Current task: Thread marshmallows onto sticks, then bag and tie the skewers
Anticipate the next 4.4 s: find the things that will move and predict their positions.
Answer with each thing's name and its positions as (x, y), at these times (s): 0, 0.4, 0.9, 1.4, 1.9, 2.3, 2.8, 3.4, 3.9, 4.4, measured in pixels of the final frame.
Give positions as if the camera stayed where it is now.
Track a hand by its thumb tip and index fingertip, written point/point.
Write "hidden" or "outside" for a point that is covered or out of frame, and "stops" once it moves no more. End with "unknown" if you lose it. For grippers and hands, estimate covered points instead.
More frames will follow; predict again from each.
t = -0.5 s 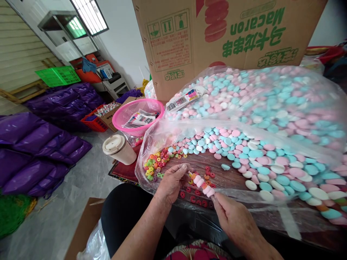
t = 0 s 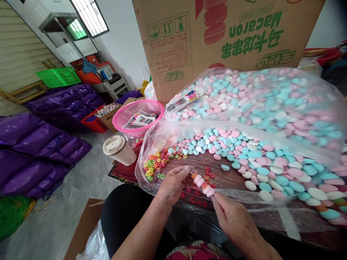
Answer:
pink marshmallow skewer: (204, 186) (204, 183) (261, 171) (237, 151) (211, 165) (218, 163) (222, 182) (220, 182) (220, 184) (214, 185)
blue marshmallow: (224, 168) (224, 168) (216, 167) (208, 166) (211, 169) (213, 172) (200, 163) (199, 164) (201, 166) (202, 166)
left hand: (192, 169)/(194, 169) (199, 171)/(201, 171) (227, 163)/(223, 165) (212, 165)/(211, 167) (213, 168)/(215, 164) (225, 180)/(225, 170) (203, 166)/(201, 159) (203, 169)/(200, 160) (202, 171)/(202, 162) (201, 171)/(205, 163)
right hand: (213, 197)/(214, 209) (211, 193)/(207, 203) (262, 182)/(261, 193) (238, 162)/(236, 164) (220, 176)/(214, 178) (220, 174)/(218, 177) (235, 195)/(230, 199) (234, 197)/(229, 200) (233, 198)/(230, 204) (224, 198)/(219, 203)

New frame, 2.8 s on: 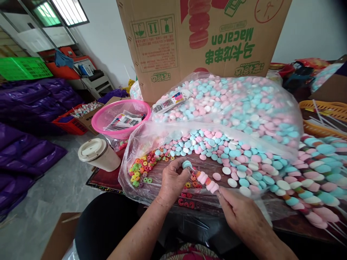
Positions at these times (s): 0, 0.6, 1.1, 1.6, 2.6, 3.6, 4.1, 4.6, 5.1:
pink marshmallow skewer: (208, 183) (206, 183) (206, 185) (201, 186) (197, 183) (192, 180) (315, 148) (344, 145) hidden
blue marshmallow: (187, 165) (186, 166) (188, 168) (189, 168) (188, 169) (187, 167) (303, 127) (329, 136) hidden
left hand: (190, 168)/(188, 161) (190, 171)/(187, 162) (189, 173)/(190, 163) (188, 173)/(192, 164) (185, 174)/(192, 166) (186, 159)/(186, 168) (180, 155)/(178, 153) (174, 203)/(175, 187) (177, 201)/(179, 195)
right hand: (220, 194)/(215, 199) (219, 196)/(215, 200) (218, 197)/(216, 203) (210, 198)/(206, 203) (204, 192)/(200, 199) (198, 194)/(191, 195) (317, 166)/(308, 178) (239, 176)/(239, 182) (198, 202)/(196, 197)

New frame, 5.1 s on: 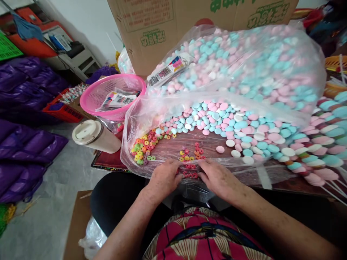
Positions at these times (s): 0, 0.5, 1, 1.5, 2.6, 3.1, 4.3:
handful of mostly red candy rings: (190, 162) (191, 157) (189, 154) (191, 151) (189, 149) (188, 150) (181, 156)
left hand: (180, 174)/(181, 168) (187, 171)/(194, 166) (179, 162)/(181, 160) (177, 179)/(178, 181) (178, 180)/(178, 178) (178, 181)/(176, 180) (152, 162)/(155, 162)
right hand: (201, 173)/(198, 169) (196, 172)/(192, 168) (200, 159)/(198, 161) (178, 173)/(178, 173) (186, 168)/(184, 165) (196, 141)/(195, 143) (179, 158)/(179, 151)

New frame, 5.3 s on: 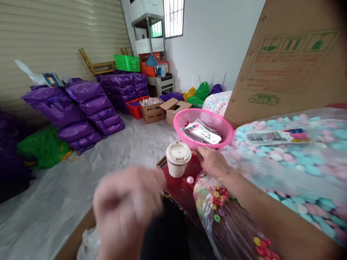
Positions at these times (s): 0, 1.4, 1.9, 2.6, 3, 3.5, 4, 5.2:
handful of mostly red candy rings: (265, 248) (265, 248) (265, 248) (265, 248) (240, 231) (284, 244) (247, 201) (231, 198)
small clear plastic bag: hidden (251, 185) (261, 199) (271, 202) (278, 213) (280, 215) (259, 205) (253, 202)
left hand: (138, 162)/(142, 159) (245, 157)/(234, 164) (272, 191)/(253, 202) (264, 182)/(249, 184) (271, 197)/(263, 189) (277, 228)/(282, 202) (258, 210)/(245, 175) (253, 207)/(239, 173)
right hand: (200, 153)/(198, 155) (265, 179)/(259, 178) (264, 191)/(269, 209) (299, 219)/(296, 225) outside/(254, 236) (319, 223)/(331, 239) (297, 199)/(292, 212) (251, 245)/(246, 239)

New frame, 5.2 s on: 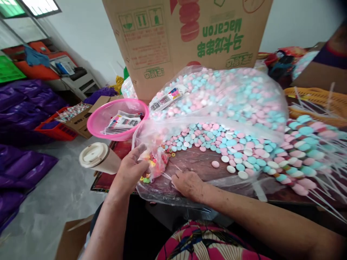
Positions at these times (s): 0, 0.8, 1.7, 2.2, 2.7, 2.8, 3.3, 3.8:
handful of mostly red candy rings: (157, 162) (159, 162) (159, 164) (161, 164) (160, 162) (154, 160) (128, 148) hidden
small clear plastic bag: (156, 159) (157, 161) (158, 162) (162, 160) (159, 161) (164, 166) (119, 144) hidden
left hand: (150, 164)/(146, 145) (156, 168)/(157, 145) (155, 166)/(151, 146) (160, 170)/(156, 148) (158, 169)/(156, 149) (167, 173)/(163, 151) (106, 133)/(109, 137) (130, 155)/(129, 152)
right hand: (174, 181)/(174, 180) (155, 141)/(164, 146) (178, 160)/(176, 161) (209, 194)/(203, 198) (164, 154)/(160, 144) (165, 160)/(164, 160) (198, 162)/(195, 163) (235, 179)/(228, 178)

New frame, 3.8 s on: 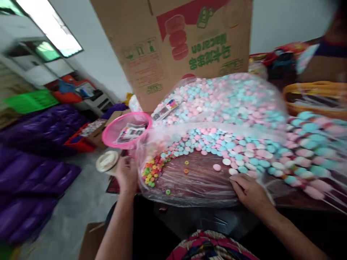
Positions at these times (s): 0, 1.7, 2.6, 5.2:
left hand: (136, 162)/(135, 160) (208, 174)/(209, 167) (217, 152)/(214, 146) (204, 165)/(203, 164)
right hand: (233, 181)/(228, 181) (229, 180)/(228, 183) (319, 140)/(299, 125) unknown

